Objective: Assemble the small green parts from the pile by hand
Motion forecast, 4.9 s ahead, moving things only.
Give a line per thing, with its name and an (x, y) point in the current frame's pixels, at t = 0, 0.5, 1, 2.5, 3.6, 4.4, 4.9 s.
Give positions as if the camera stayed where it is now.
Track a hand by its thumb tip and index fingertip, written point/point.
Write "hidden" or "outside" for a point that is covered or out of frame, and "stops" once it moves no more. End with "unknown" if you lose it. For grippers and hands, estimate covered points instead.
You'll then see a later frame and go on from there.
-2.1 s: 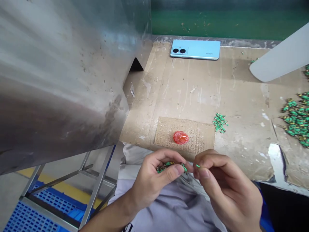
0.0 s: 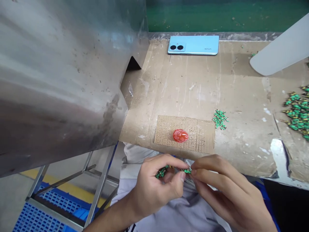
handful of green and brass parts: (162, 172) (162, 170) hidden (169, 166) (163, 162) (157, 160) (165, 164)
small green pin: (190, 171) (187, 173) (235, 149) hidden hidden hidden hidden
green and brass valve body: (187, 171) (185, 173) (233, 149) hidden hidden hidden hidden
small green pin: hidden hidden hidden hidden (191, 148) (192, 136) (206, 148)
left hand: (186, 173)/(190, 171) (180, 173)/(184, 177) (181, 164)/(186, 162) (195, 165)/(193, 171) (180, 156)/(184, 158) (175, 152)/(177, 155) (181, 158)/(185, 152)
right hand: (196, 178)/(188, 179) (202, 191)/(180, 186) (242, 156)/(240, 156) (197, 170)/(196, 172) (194, 152)/(194, 156) (197, 138)/(196, 141) (209, 151)/(209, 153)

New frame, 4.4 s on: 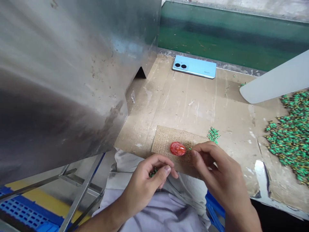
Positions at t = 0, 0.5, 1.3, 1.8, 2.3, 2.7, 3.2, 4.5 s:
handful of green and brass parts: (154, 172) (161, 177) (162, 180) (162, 180) (161, 180) (159, 180) (159, 183) (158, 185)
small green pin: (190, 150) (201, 163) (199, 165) (208, 171) (198, 166) (207, 171) (199, 189) (186, 195)
green and brass valve body: hidden hidden hidden (179, 187) (181, 192) (182, 189) (183, 180) (186, 197)
left hand: (173, 165)/(173, 169) (178, 172)/(181, 166) (178, 176)/(181, 165) (181, 183)/(179, 186) (181, 183)/(174, 185) (185, 179)/(176, 183) (188, 184)/(186, 179) (193, 199)/(188, 196)
right hand: (194, 153)/(193, 156) (204, 166)/(203, 169) (202, 167)/(201, 171) (209, 174)/(209, 179) (201, 169)/(200, 172) (208, 175)/(209, 180) (200, 192)/(198, 195) (187, 195)/(187, 200)

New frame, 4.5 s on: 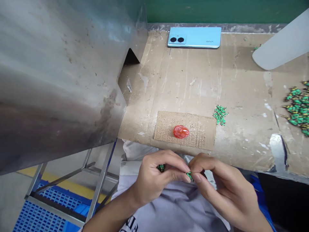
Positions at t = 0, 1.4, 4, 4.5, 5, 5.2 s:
handful of green and brass parts: (161, 168) (165, 171) (163, 178) (163, 175) (168, 173) (167, 169)
small green pin: (191, 174) (194, 181) (191, 176) (190, 174) (192, 173) (241, 145)
green and brass valve body: (189, 176) (192, 180) (190, 177) (188, 174) (190, 174) (240, 146)
left hand: (197, 177)/(191, 175) (205, 190)/(193, 182) (183, 177)/(191, 179) (183, 176)/(189, 176) (185, 174)/(189, 181) (193, 165)/(193, 166)
right hand: (192, 174)/(192, 179) (194, 180)/(192, 182) (202, 186)/(188, 182) (194, 178)/(191, 179) (195, 181)/(190, 184) (249, 147)/(248, 151)

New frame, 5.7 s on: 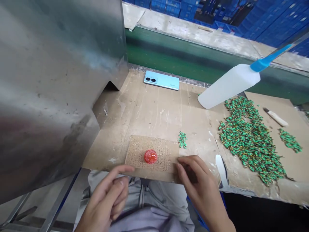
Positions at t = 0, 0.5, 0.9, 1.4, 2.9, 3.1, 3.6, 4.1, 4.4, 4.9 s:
handful of green and brass parts: (126, 196) (118, 191) (113, 187) (111, 210) hidden hidden (130, 185) (133, 194) (135, 193) (135, 192)
small green pin: hidden hidden hidden (190, 147) (162, 159) (156, 158) (154, 158) (171, 172) stops
green and brass valve body: hidden hidden hidden hidden (136, 189) (137, 185) (135, 180) (142, 185) stops
left hand: (131, 175)/(133, 171) (130, 173)/(123, 152) (131, 173)/(125, 155) (127, 186)/(127, 181) (143, 191)/(149, 194) (142, 185)/(147, 184) (141, 180)/(147, 179) (147, 186)/(154, 174) stops
right hand: (178, 165)/(175, 162) (183, 151)/(177, 144) (184, 146)/(180, 144) (195, 147)/(194, 146) (166, 162)/(164, 165) (160, 161)/(157, 162) (159, 161)/(157, 162) (174, 175)/(173, 176) (173, 173)/(172, 177) (172, 174)/(171, 178)

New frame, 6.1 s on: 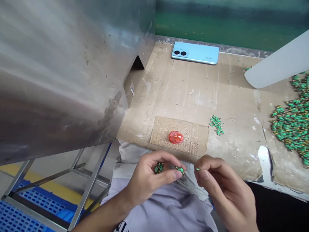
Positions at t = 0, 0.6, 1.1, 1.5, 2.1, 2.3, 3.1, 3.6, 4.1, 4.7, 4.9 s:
handful of green and brass parts: (159, 168) (156, 168) (157, 170) (157, 171) (158, 175) (157, 175) (157, 178) stops
small green pin: (197, 169) (185, 169) (183, 172) (183, 176) (184, 181) (185, 183) (185, 185) (185, 186) (186, 185) (185, 180) (184, 180)
green and brass valve body: (181, 170) (181, 171) (182, 175) (182, 177) (183, 182) (184, 183) (184, 185) (184, 186) (184, 184) (183, 180) (182, 180)
left hand: (185, 173)/(182, 169) (182, 172)/(181, 169) (186, 177)/(184, 172) (187, 178)/(185, 176) (188, 182)/(184, 183) (189, 183)/(187, 185) (183, 184)/(185, 189) (187, 188)/(185, 188) (189, 188)/(187, 183) (176, 180)/(184, 181) (174, 179)/(180, 182)
right hand: (199, 171)/(197, 176) (186, 169)/(186, 173) (185, 171)/(185, 179) (183, 173)/(185, 180) (184, 179)/(184, 188) (186, 181)/(186, 191) (183, 187)/(182, 191) (182, 187)/(183, 194) (187, 190)/(186, 191) (189, 187)/(186, 189) (186, 185)/(185, 186)

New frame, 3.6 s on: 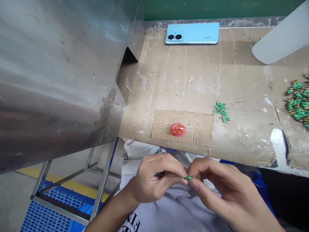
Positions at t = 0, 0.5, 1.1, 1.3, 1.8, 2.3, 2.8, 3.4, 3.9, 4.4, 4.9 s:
handful of green and brass parts: (159, 175) (160, 173) (160, 175) (161, 174) (160, 173) (161, 164) (165, 160) (170, 166) (167, 166) (162, 163) hidden
small green pin: (190, 178) (191, 177) (190, 172) (189, 172) (187, 170) hidden hidden hidden hidden hidden hidden
green and brass valve body: (188, 178) (189, 176) (188, 172) (187, 172) (185, 170) hidden hidden hidden hidden hidden hidden
small green pin: hidden hidden hidden hidden hidden hidden (228, 119) hidden hidden (186, 160) (184, 129)
left hand: (191, 180)/(190, 180) (194, 180)/(191, 175) (180, 173)/(188, 173) (178, 171)/(184, 174) (178, 169)/(184, 170) (170, 159)/(172, 154) (175, 158)/(167, 145) (195, 159)/(199, 164) (192, 163)/(192, 169) (185, 162)/(189, 163) (169, 152)/(179, 142)
right hand: (187, 179)/(189, 185) (192, 181)/(191, 183) (194, 178)/(191, 181) (192, 177)/(190, 178) (190, 175)/(189, 175) (282, 127)/(294, 123) (231, 121)/(228, 121) (212, 162)/(205, 166) (196, 169)/(187, 166) (192, 160)/(189, 164) (189, 131)/(188, 135)

